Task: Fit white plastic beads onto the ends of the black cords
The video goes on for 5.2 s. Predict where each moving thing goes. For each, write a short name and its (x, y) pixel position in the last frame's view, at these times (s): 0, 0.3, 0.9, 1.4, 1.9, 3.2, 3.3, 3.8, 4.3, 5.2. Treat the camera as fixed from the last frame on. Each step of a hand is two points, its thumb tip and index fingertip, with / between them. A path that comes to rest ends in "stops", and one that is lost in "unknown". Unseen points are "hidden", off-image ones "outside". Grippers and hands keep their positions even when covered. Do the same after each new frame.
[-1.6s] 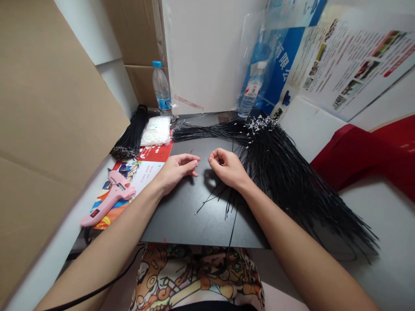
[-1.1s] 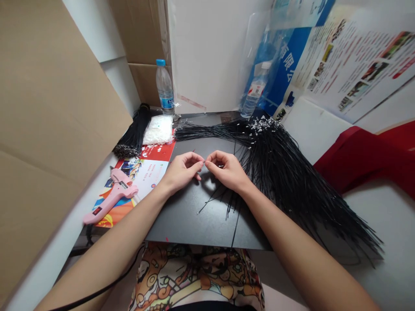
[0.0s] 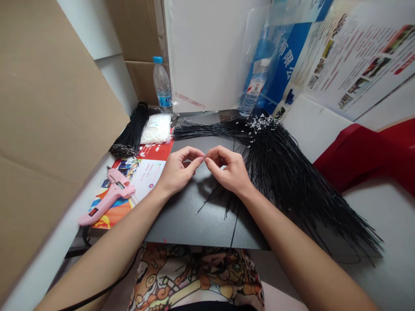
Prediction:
left hand: (205, 159)/(203, 159) (205, 159)/(203, 159) (205, 158)/(202, 160) (209, 159)/(204, 157) stops

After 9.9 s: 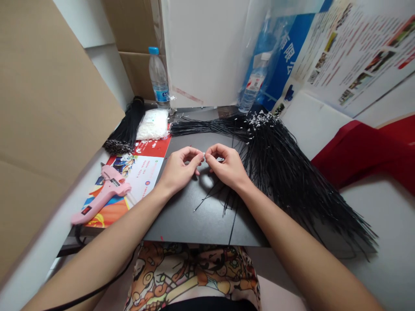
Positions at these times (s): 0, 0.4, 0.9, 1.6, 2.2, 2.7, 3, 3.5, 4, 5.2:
black cord: (227, 200) (226, 200) (227, 200) (226, 200) (226, 202) (226, 202) (226, 201) (226, 200) (224, 199) (194, 148)
white plastic bead: (204, 155) (202, 155) (203, 156) (202, 156) (200, 155) (200, 154) (201, 154) (202, 157) (202, 160) (166, 131)
left hand: (206, 155)/(203, 157) (202, 155)/(201, 159) (203, 157)/(201, 161) (202, 154)/(200, 159) (202, 153)/(200, 159) (204, 153)/(200, 158) (205, 153)/(201, 157) (204, 155)/(201, 159) (203, 159)/(201, 162) (164, 128)/(162, 133)
right hand: (206, 156)/(205, 159) (203, 159)/(204, 162) (204, 160)/(203, 163) (203, 161)/(203, 158) (204, 157)/(202, 160) (203, 157)/(202, 159) (205, 156)/(203, 156) (204, 159)/(203, 163) (203, 160)/(205, 164) (204, 159)/(213, 172)

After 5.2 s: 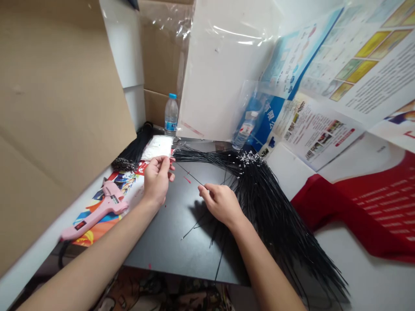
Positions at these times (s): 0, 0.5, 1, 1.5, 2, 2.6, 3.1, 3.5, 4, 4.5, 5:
black cord: (193, 177) (210, 177) (272, 165) hidden hidden hidden hidden hidden hidden hidden hidden
black cord: hidden hidden hidden hidden hidden (191, 149) (190, 131) (191, 149) (193, 173) (204, 174) (212, 231)
white plastic bead: hidden hidden hidden hidden hidden hidden hidden hidden (187, 174) (191, 179) (194, 182)
left hand: (173, 157)/(169, 160) (161, 154)/(160, 158) (183, 172)/(182, 171) (184, 184)/(189, 183) (185, 183)/(189, 182) (145, 168)/(151, 168) (151, 164)/(153, 167) (158, 166)/(159, 167) (188, 175)/(187, 175) (194, 181)/(190, 177) (196, 185)/(194, 183)
right hand: (200, 187)/(205, 201) (231, 188)/(236, 197) (282, 170)/(281, 177) (210, 165)/(212, 158) (189, 157)/(187, 159) (192, 153)/(188, 153) (195, 135)/(189, 134) unknown

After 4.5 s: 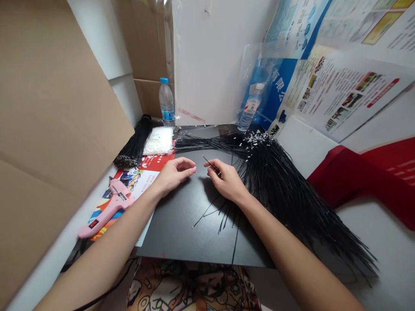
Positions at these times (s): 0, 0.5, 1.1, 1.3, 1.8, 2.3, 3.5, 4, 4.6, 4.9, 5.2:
black cord: (209, 162) (223, 219) stops
left hand: (198, 170)/(195, 167) (201, 175)/(199, 173) (201, 174)/(198, 172) (201, 173)/(197, 171) (201, 174)/(198, 173) stops
right hand: (208, 170)/(203, 168) (205, 169)/(200, 166) (203, 172)/(202, 170) (202, 173)/(202, 173) (202, 177)/(201, 178) (202, 177)/(200, 179) stops

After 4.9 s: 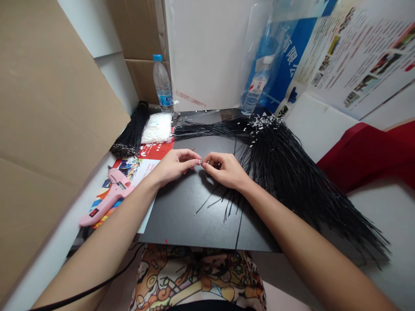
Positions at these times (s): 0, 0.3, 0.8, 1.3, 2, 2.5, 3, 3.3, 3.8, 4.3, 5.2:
black cord: (228, 206) (227, 205) (227, 205) (227, 206) (227, 206) (227, 207) (222, 207) (220, 207) (223, 207) (221, 206) (211, 151)
white plastic bead: (201, 161) (201, 161) (201, 161) (201, 161) (202, 162) (202, 162) hidden hidden hidden (203, 158) (195, 143)
left hand: (202, 162)/(200, 162) (202, 162)/(200, 162) (202, 162)/(200, 162) (202, 163)/(200, 163) (202, 164)/(200, 164) (203, 164)/(201, 164) (204, 162)/(201, 163) (207, 162)/(203, 162) (204, 159)/(201, 158) (204, 159)/(202, 158) (190, 147)/(189, 146)
right hand: (203, 165)/(203, 169) (203, 165)/(203, 169) (203, 166)/(203, 170) (203, 166)/(203, 169) (202, 166)/(203, 171) (202, 165)/(203, 171) (202, 164)/(204, 171) (204, 163)/(208, 169) (203, 161)/(205, 166) (205, 162)/(205, 166) (217, 156)/(219, 159)

